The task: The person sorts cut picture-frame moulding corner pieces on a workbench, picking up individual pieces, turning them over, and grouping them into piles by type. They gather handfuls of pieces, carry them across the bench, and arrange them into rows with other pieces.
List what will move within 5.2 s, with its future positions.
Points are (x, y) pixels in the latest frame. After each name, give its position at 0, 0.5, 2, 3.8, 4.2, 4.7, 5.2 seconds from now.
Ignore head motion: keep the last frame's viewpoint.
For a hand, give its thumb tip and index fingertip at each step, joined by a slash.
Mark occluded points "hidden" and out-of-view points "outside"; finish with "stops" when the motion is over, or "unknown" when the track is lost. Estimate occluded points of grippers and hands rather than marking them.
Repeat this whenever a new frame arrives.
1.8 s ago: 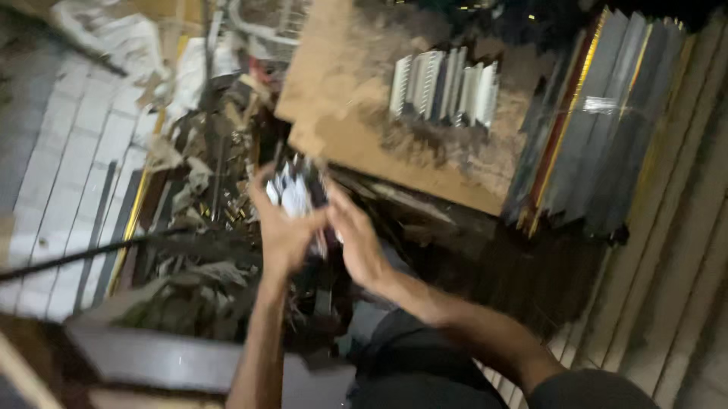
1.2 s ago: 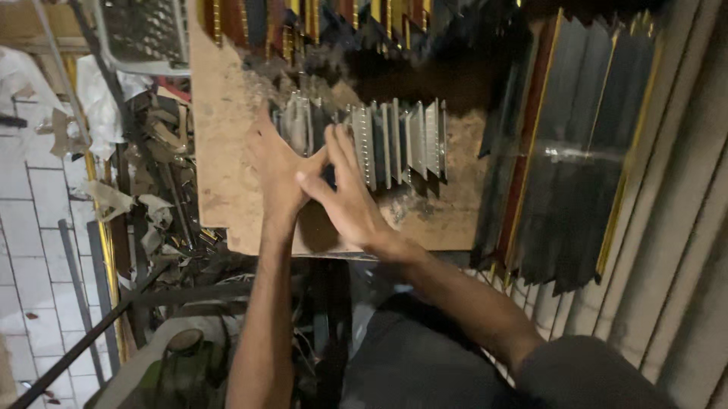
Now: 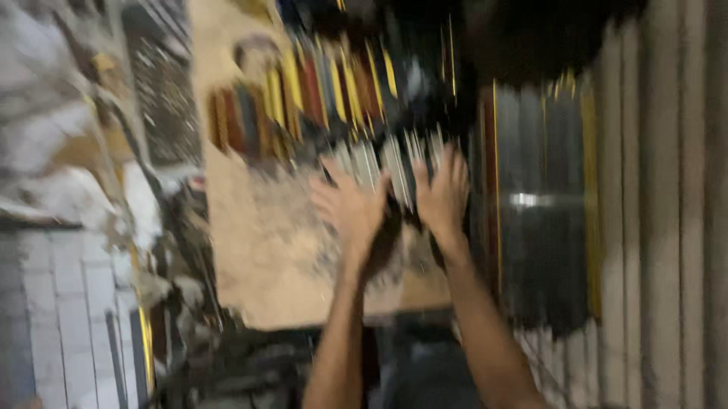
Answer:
bunch of short silver moulding pieces: (353, 165) (342, 178) hidden hidden hidden hidden hidden
row of short silver moulding pieces: (414, 161) (383, 161) stops
left hand: (389, 173)/(320, 159) (328, 262)/(292, 252) outside outside outside outside outside
right hand: (418, 163)/(449, 142) (350, 219)/(349, 198) outside outside outside outside outside

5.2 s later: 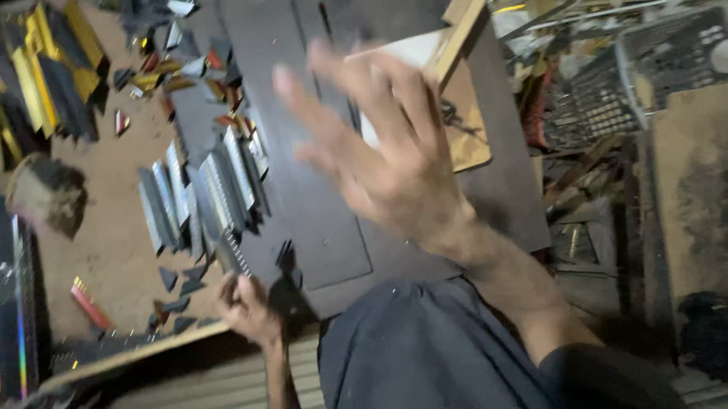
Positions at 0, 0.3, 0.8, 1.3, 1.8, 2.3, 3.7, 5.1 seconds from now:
wooden mitre sled with clamp: (423, 105) (423, 105) (410, 142) (406, 111) (422, 142) (423, 142) (422, 143) (421, 147)
silver moulding strip: (231, 254) (266, 255) (349, 204) (367, 166) (388, 193) (422, 273) stops
silver moulding strip: hidden hidden hidden hidden (220, 176) (398, 218) (396, 204) (416, 266)
silver moulding strip: hidden hidden hidden hidden hidden hidden (219, 171) (394, 181)
left hand: (243, 283)/(234, 277) (270, 280)/(262, 271) (345, 231)/(333, 222) (332, 193)/(325, 195) (245, 197)/(222, 185) (382, 228)/(379, 210) (236, 205)/(219, 216) (382, 209)/(373, 211)
right hand: (333, 156)/(325, 118) (430, 76)/(434, 60) (424, 140)/(420, 123) (397, 134)/(374, 131) (415, 186)/(393, 170) (420, 231)/(411, 217) (409, 185)/(401, 186) (418, 192)/(400, 182)

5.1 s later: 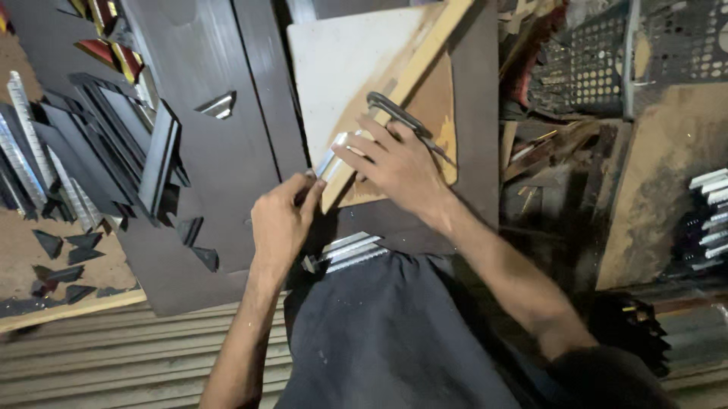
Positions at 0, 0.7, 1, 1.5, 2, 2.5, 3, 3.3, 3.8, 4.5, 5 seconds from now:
wooden mitre sled with clamp: (375, 111) (376, 97) (375, 95) outside (379, 105) (374, 110) outside (380, 110) (378, 109) (376, 90) (379, 106)
silver moulding strip: (331, 159) (336, 168) (343, 230) (346, 240) (346, 240) (346, 240) (346, 240) (346, 240) (346, 240) hidden hidden
silver moulding strip: (159, 157) (140, 136) (317, 159) (308, 32) (336, 181) (345, 228) (345, 228) (345, 228) (345, 228) hidden hidden
silver moulding strip: hidden hidden hidden hidden (84, 123) (334, 149) (311, 44) (333, 166) (341, 217) (342, 227) (342, 227)
silver moulding strip: hidden hidden hidden hidden hidden hidden hidden (129, 131) (327, 158) (333, 149) (339, 215)
silver moulding strip: hidden hidden hidden hidden hidden hidden hidden hidden hidden (136, 147) (277, 188)
left hand: (320, 181)/(310, 181) (144, 187)/(132, 177) (297, 182)/(285, 170) (178, 147)/(140, 142) (121, 156)/(110, 153) (313, 177)/(305, 172) (168, 164)/(122, 153) (139, 164)/(126, 166) (301, 191)/(293, 178) (164, 169)/(142, 169) (269, 200)/(260, 177)
right hand: (365, 166)/(345, 152) (354, 155)/(343, 150) (361, 212)/(356, 212) (337, 56)/(313, 30) (351, 173)/(346, 166) (371, 191)/(366, 178) (340, 57)/(322, 44) (362, 159)/(336, 140) (361, 216)/(358, 209) (355, 134)/(330, 113) (351, 221)/(344, 207)

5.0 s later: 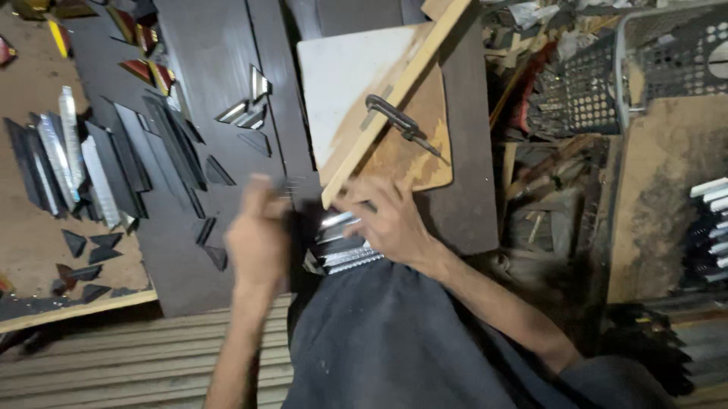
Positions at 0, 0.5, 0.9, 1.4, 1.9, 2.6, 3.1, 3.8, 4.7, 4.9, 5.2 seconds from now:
wooden mitre sled with clamp: (375, 111) (375, 111) (361, 30) (375, 114) (373, 113) (377, 116) (374, 118) (374, 118) (367, 46) (376, 122) (374, 120)
silver moulding strip: (284, 191) (340, 162) (315, 65) (334, 189) (346, 222) (346, 222) hidden hidden hidden hidden hidden
silver moulding strip: hidden hidden hidden (139, 140) (338, 161) (337, 175) (340, 221) (341, 229) (341, 229) (341, 229) hidden
silver moulding strip: hidden hidden hidden hidden hidden (161, 133) (295, 194) (298, 172) (321, 94) (336, 171) (331, 217)
left hand: (277, 202)/(269, 180) (320, 187)/(312, 181) (212, 167)/(183, 158) (148, 177)/(139, 175) (321, 186)/(313, 181) (169, 174)/(156, 181) (257, 205)/(237, 199) (288, 209)/(275, 203) (208, 191)/(169, 177) (199, 203)/(171, 201) (189, 210)/(176, 196)
right hand: (352, 221)/(345, 208) (365, 175)/(362, 154) (327, 58)/(325, 50) (353, 175)/(351, 172) (362, 190)/(352, 169) (361, 164)/(340, 152) (361, 208)/(357, 199) (372, 198)/(366, 191) (342, 82)/(321, 67) (365, 159)/(333, 139) (347, 207)/(349, 207)

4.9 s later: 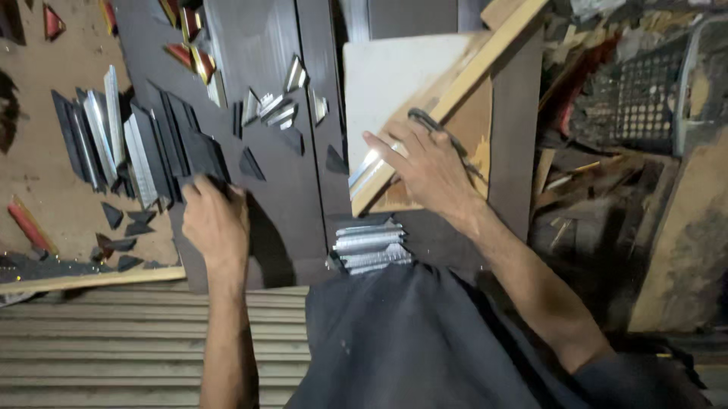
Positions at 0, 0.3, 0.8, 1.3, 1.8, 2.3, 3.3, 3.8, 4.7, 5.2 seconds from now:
silver moulding strip: (370, 170) (359, 216) (371, 236) hidden hidden hidden hidden hidden hidden hidden
silver moulding strip: (207, 161) (209, 160) (372, 163) (367, 152) hidden hidden hidden hidden hidden hidden
bunch of short silver moulding pieces: hidden hidden hidden (375, 249) (385, 258) (398, 259) (310, 256) (307, 247) (694, 200) outside
left hand: (232, 186)/(205, 182) (223, 196)/(212, 181) (350, 185)/(344, 179) (284, 219)/(274, 197) (364, 266)/(362, 207) (366, 251)/(370, 222) (328, 230)/(324, 186) (321, 229)/(317, 186) (642, 215)/(661, 171) (691, 231)/outside
right hand: (401, 161)/(370, 138) (377, 208)/(379, 209) (393, 172)/(375, 157) (385, 170)/(374, 138) (371, 227)/(366, 204) (418, 242)/(420, 226) (333, 281)/(330, 242) (321, 279)/(329, 227) (672, 288)/(670, 274) (660, 281)/(660, 271)

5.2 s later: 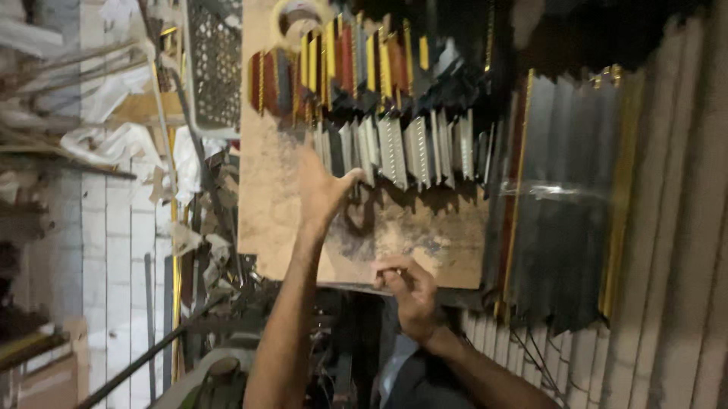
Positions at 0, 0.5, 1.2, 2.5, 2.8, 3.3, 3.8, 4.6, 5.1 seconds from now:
bunch of short silver moulding pieces: (333, 150) (286, 177) hidden hidden hidden hidden hidden hidden hidden
left hand: (356, 170)/(310, 136) (316, 408)/outside outside outside outside outside unknown
right hand: (389, 272)/(379, 268) (302, 336)/(295, 329) (290, 383)/(292, 364) (295, 408)/(283, 403) (294, 408)/(283, 403) outside outside outside outside

